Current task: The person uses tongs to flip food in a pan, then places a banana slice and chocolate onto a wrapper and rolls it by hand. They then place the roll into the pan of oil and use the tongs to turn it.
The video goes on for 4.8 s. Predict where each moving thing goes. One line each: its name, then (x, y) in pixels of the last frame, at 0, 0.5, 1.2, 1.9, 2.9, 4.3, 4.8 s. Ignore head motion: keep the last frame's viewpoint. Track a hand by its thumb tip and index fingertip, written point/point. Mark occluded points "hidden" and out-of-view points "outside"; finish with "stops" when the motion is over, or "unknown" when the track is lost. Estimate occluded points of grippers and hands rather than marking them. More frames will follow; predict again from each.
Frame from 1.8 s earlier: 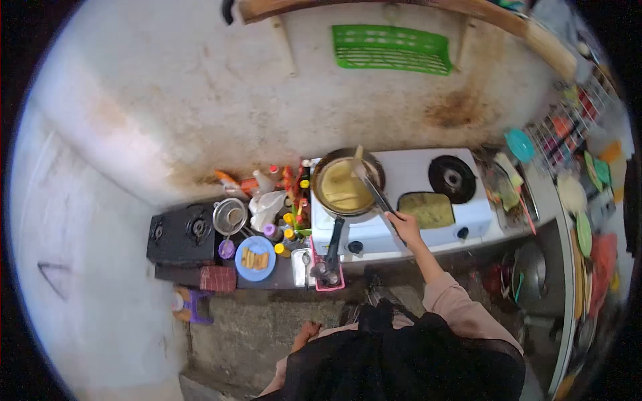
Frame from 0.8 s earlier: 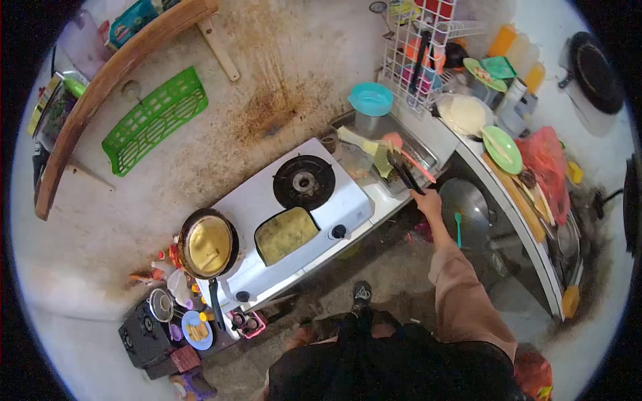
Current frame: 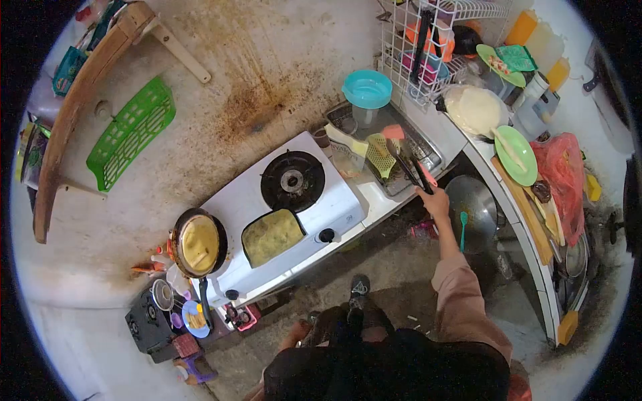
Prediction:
black-handled metal tongs: (411, 170) (399, 156) (393, 161) (415, 165) (404, 201) (262, 210) (262, 210)
left hand: (310, 326)/(309, 325) (309, 339)/(307, 340) (306, 335)/(307, 334) (303, 325)/(305, 324) (301, 328)/(298, 329) (283, 303)/(285, 305) (315, 294)/(318, 298)
right hand: (416, 189)/(427, 189) (401, 169)/(417, 164) (397, 179)/(413, 171) (415, 184)/(430, 179) (394, 238)/(412, 225) (309, 275)/(323, 258) (383, 327)/(385, 325)

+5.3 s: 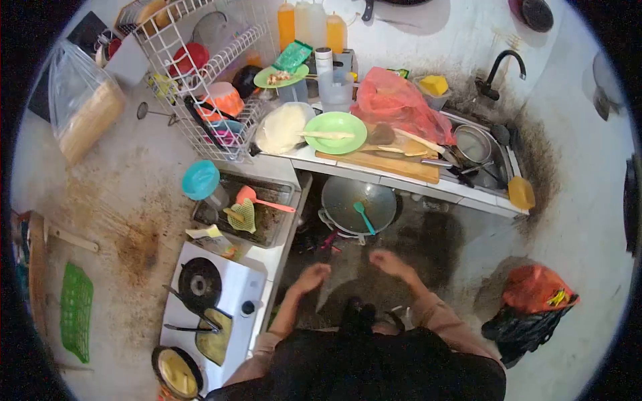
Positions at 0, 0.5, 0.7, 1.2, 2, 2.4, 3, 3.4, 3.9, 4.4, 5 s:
long pale wrapper roll: (327, 134) (327, 134) (316, 132) (314, 116) (321, 178) (306, 240) (258, 366) outside outside outside (158, 384)
left hand: (328, 271)/(329, 268) (322, 197)/(325, 196) (316, 169)/(319, 169) (306, 128)/(302, 125) (317, 173)/(316, 180) (297, 237)/(301, 239) (251, 374)/(246, 374) outside outside outside outside
right hand: (372, 261)/(370, 259) (342, 139)/(337, 136) (332, 132)/(328, 126) (320, 124)/(320, 121) (326, 174)/(317, 177) (310, 230)/(300, 237) (260, 359)/(257, 358) outside outside outside (160, 375)/(159, 373)

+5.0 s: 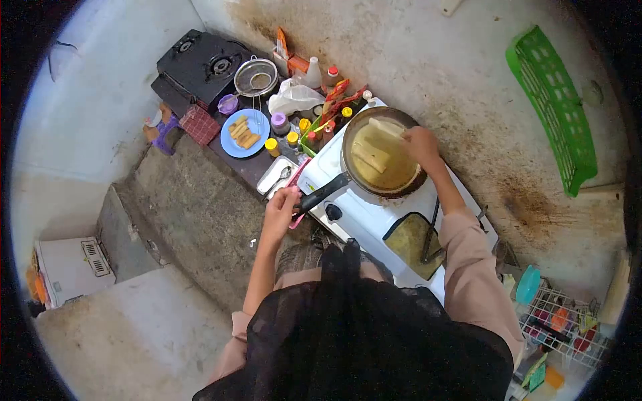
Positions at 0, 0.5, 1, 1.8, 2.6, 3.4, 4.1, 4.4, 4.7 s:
black-handled metal tongs: (439, 233) (439, 233) (439, 233) (439, 233) (439, 233) (439, 233) (439, 225) (442, 230) (424, 219)
long pale wrapper roll: (391, 130) (382, 135) (386, 136) (391, 140) (383, 143) (388, 148) stops
left hand: (293, 189)/(298, 191) (289, 188)/(296, 192) (288, 187)/(296, 190) (290, 188)/(297, 191) (289, 190)/(295, 193) (294, 194)/(296, 200) (295, 226)/(294, 224) (297, 218)/(293, 208) (314, 215)/(307, 196)
right hand: (403, 142)/(404, 138) (396, 140)/(397, 140) (401, 136)/(400, 136) (410, 145)/(410, 141) (399, 148)/(399, 146) (440, 221)/(449, 220) (424, 230)/(450, 245) (424, 251)/(450, 252) (423, 252)/(439, 242)

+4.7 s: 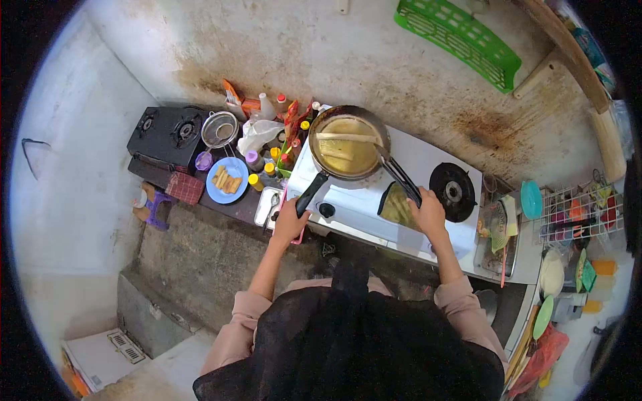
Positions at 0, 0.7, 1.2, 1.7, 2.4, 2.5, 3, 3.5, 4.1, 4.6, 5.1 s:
black-handled metal tongs: (399, 175) (400, 159) (393, 152) (381, 147) (381, 142) (391, 146) (398, 160) (383, 168) (381, 162) stops
right hand: (411, 201)/(421, 188) (412, 159)/(422, 177) (407, 150)/(416, 167) (396, 148)/(408, 163) (399, 141)/(408, 158) (410, 148)/(418, 165) (411, 160)/(412, 178) (394, 167)/(395, 187) (389, 160)/(386, 181) (389, 162)/(390, 186) (389, 167)/(398, 192)

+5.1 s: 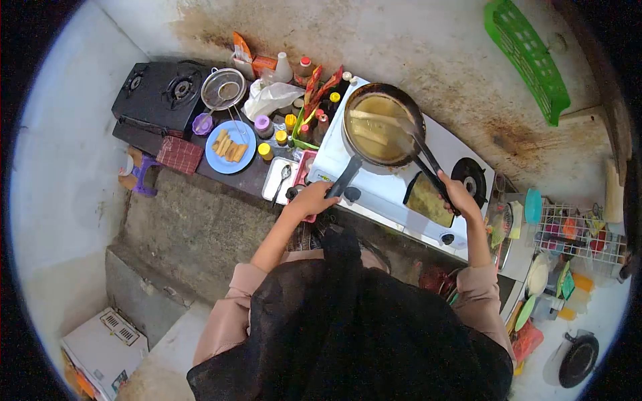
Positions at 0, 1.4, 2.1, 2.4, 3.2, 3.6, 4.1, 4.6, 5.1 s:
black-handled metal tongs: (427, 163) (436, 166) (419, 148) (424, 160) (430, 156) (415, 148) stops
left hand: (338, 201)/(333, 193) (340, 201)/(334, 191) (337, 200)/(328, 193) (332, 186)/(320, 193) (345, 195)/(328, 190) stops
right hand: (440, 171)/(441, 196) (450, 168)/(454, 196) (433, 154)/(438, 182) (438, 165)/(447, 190) (442, 158)/(444, 184) (429, 153)/(435, 181) stops

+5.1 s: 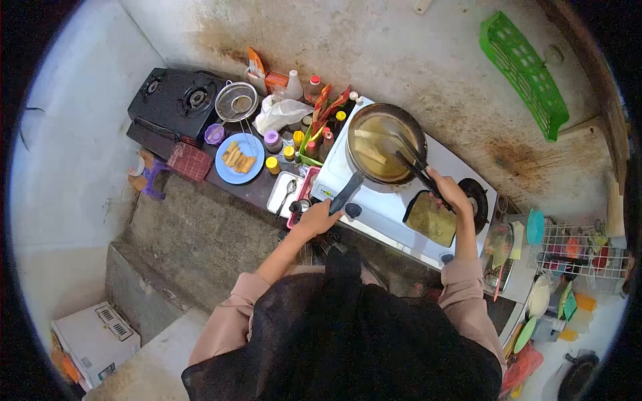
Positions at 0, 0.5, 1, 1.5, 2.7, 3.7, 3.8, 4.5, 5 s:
black-handled metal tongs: (415, 165) (415, 164) (417, 165) (431, 176) (428, 164) (424, 162) (429, 162) (420, 154) (422, 153)
long pale wrapper roll: (378, 137) (378, 135) (378, 136) (380, 137) (385, 140) (384, 144) (386, 145) (389, 144) (392, 150)
right hand: (429, 168)/(434, 194) (428, 167)/(432, 194) (430, 168)/(433, 192) (443, 180)/(436, 196) (447, 185)/(446, 164) (443, 168)/(446, 178) (447, 168)/(450, 178) (434, 169)/(440, 156) (440, 168)/(443, 154)

